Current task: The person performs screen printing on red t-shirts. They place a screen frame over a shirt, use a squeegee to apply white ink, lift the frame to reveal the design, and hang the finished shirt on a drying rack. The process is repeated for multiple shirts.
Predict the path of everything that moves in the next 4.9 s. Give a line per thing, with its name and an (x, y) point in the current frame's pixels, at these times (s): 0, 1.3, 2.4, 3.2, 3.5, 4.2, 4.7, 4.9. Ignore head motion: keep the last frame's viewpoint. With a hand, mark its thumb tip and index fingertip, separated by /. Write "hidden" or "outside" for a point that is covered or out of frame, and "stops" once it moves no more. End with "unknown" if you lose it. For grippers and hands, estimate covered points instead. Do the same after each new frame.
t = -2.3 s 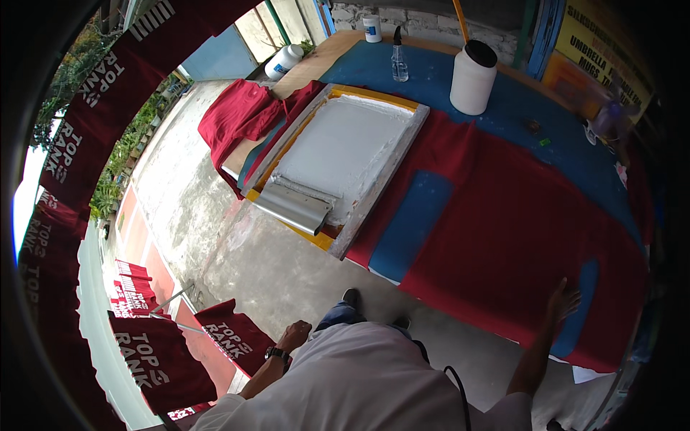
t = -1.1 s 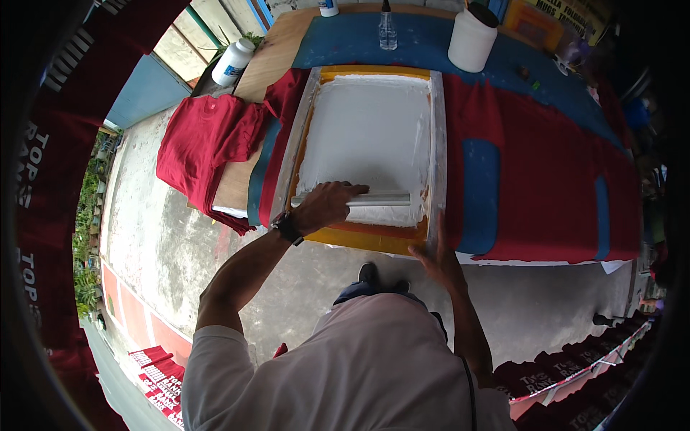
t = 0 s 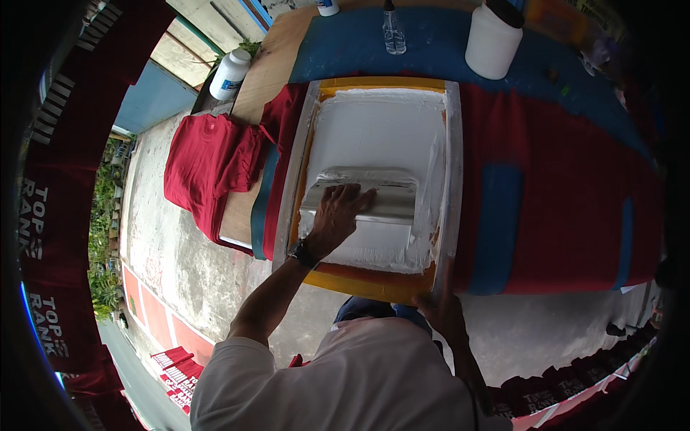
metal squeegee: (359, 201) (358, 182) (399, 106) (352, 235) (356, 233) (368, 202) (375, 118) (376, 103)
left hand: (348, 209)/(372, 189) (347, 189)/(362, 173) (388, 106)/(410, 97) (334, 241)/(368, 230) (336, 243)/(367, 229) (359, 205)/(379, 186) (361, 118)/(386, 104) (362, 106)/(385, 94)

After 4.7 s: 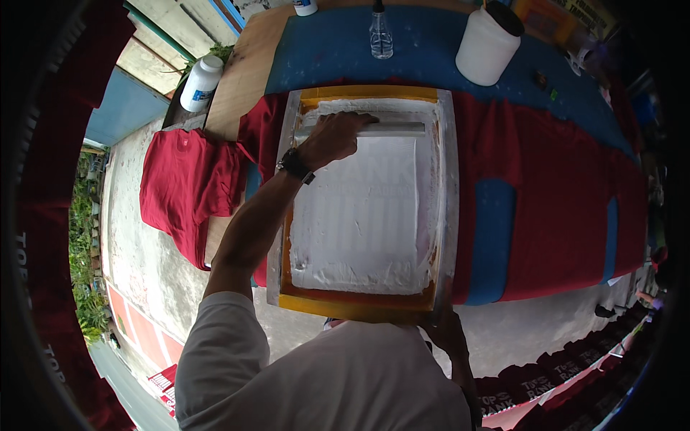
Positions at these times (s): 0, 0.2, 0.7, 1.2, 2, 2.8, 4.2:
metal squeegee: (361, 129) (361, 113) (363, 156) (354, 278) (357, 123) (356, 279) (360, 132)
left hand: (349, 133)/(376, 117) (349, 120)/(374, 106) (355, 160)/(379, 147) (343, 282)/(369, 261) (351, 130)/(374, 116) (347, 279)/(371, 262) (353, 139)/(377, 125)

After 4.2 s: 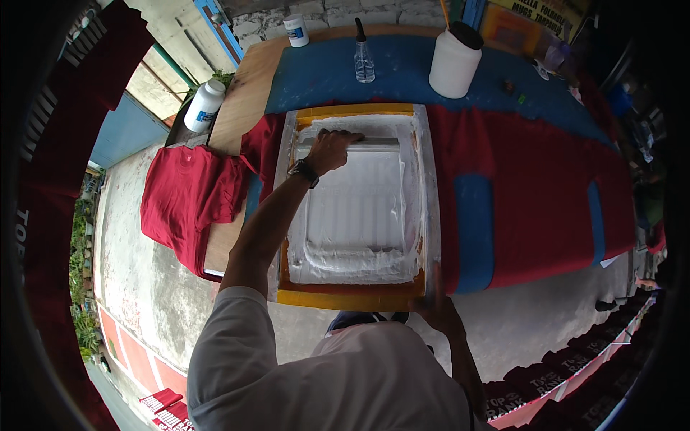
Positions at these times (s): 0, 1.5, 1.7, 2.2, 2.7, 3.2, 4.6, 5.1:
yellow and silver screen printing frame: (355, 201) (351, 208) (352, 208) (352, 206) (346, 202) (362, 193) (550, 210) (544, 203)
metal squeegee: (348, 142) (353, 265) (353, 265) (546, 263) stops
left hand: (342, 150)/(362, 137) (350, 291)/(366, 266) (351, 296)/(366, 266) (271, 264)/(268, 265) (252, 250)/(262, 266) (246, 262)/(255, 272) (502, 258)/(484, 269) (498, 251)/(481, 266)
right hand: (410, 303)/(438, 265) (411, 298)/(438, 258) (412, 300)/(437, 257) (430, 279)/(445, 261) (457, 265)/(458, 262) (461, 268)/(456, 266) (589, 258)/(580, 256) (580, 250)/(572, 251)

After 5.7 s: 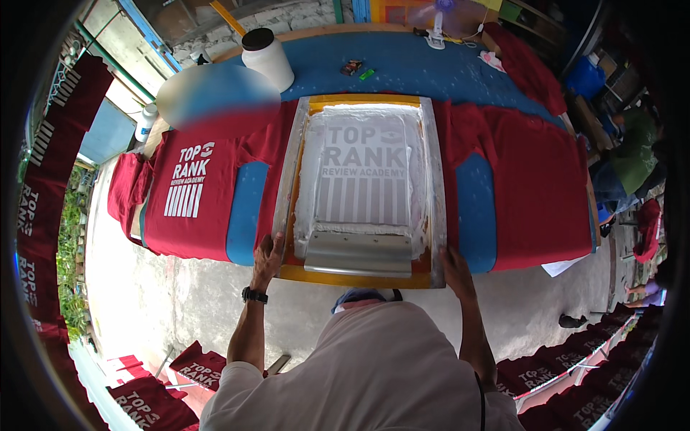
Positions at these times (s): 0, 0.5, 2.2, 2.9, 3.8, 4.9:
metal squeegee: (358, 253) (358, 253) (358, 259) (355, 124) (351, 240) (373, 176)
left hand: (280, 232)/(275, 246) (286, 238)/(279, 243) (358, 264)/(378, 242) (349, 127)/(370, 114) (345, 247)/(366, 226) (365, 179)/(389, 172)
right hand: (443, 249)/(442, 249) (441, 252)/(443, 251) (415, 281)/(445, 245) stops

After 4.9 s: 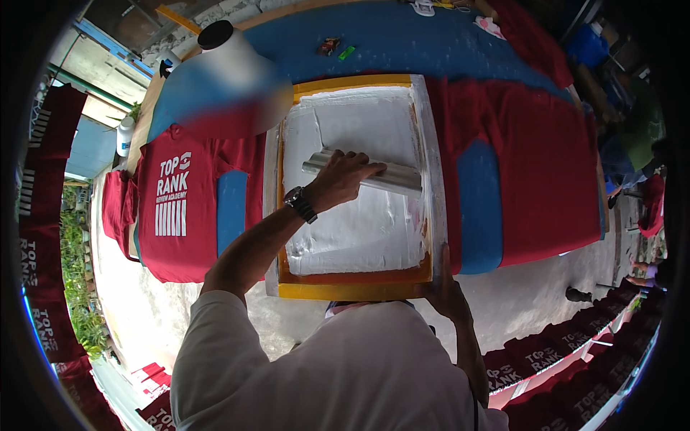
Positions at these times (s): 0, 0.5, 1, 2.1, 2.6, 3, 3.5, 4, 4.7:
metal squeegee: (362, 172) (344, 250) (351, 273) (346, 119) (346, 109) (349, 158) (349, 260) (351, 268) (346, 236)
left hand: (353, 178)/(379, 167) (336, 254)/(365, 240) (344, 279)/(367, 259) (339, 123)/(362, 106) (339, 113)/(360, 99) (343, 164)/(364, 147) (347, 266)/(366, 244) (352, 280)/(369, 255) (337, 242)/(359, 221)

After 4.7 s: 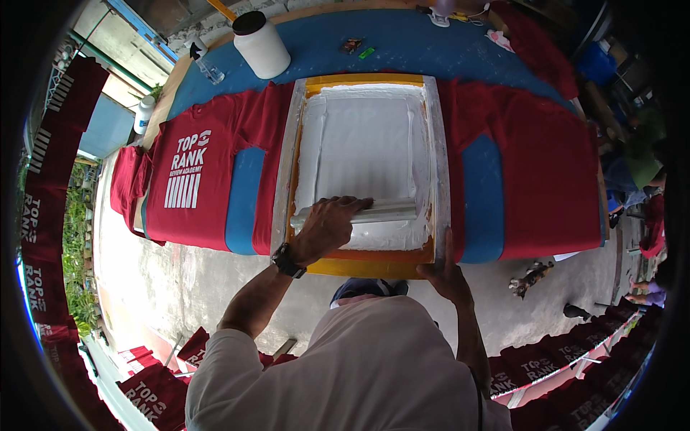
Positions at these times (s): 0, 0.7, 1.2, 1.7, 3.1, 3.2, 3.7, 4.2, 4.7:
metal squeegee: (355, 212) (363, 115) (359, 222) (358, 240) (348, 122) (347, 107) (353, 138) (358, 239) (352, 144)
left hand: (346, 217)/(368, 199) (354, 121)/(376, 108) (351, 231)/(375, 212) (356, 258)/(374, 234) (341, 130)/(360, 115) (339, 114)/(359, 100) (346, 146)/(363, 132) (354, 245)/(372, 226) (344, 152)/(365, 135)

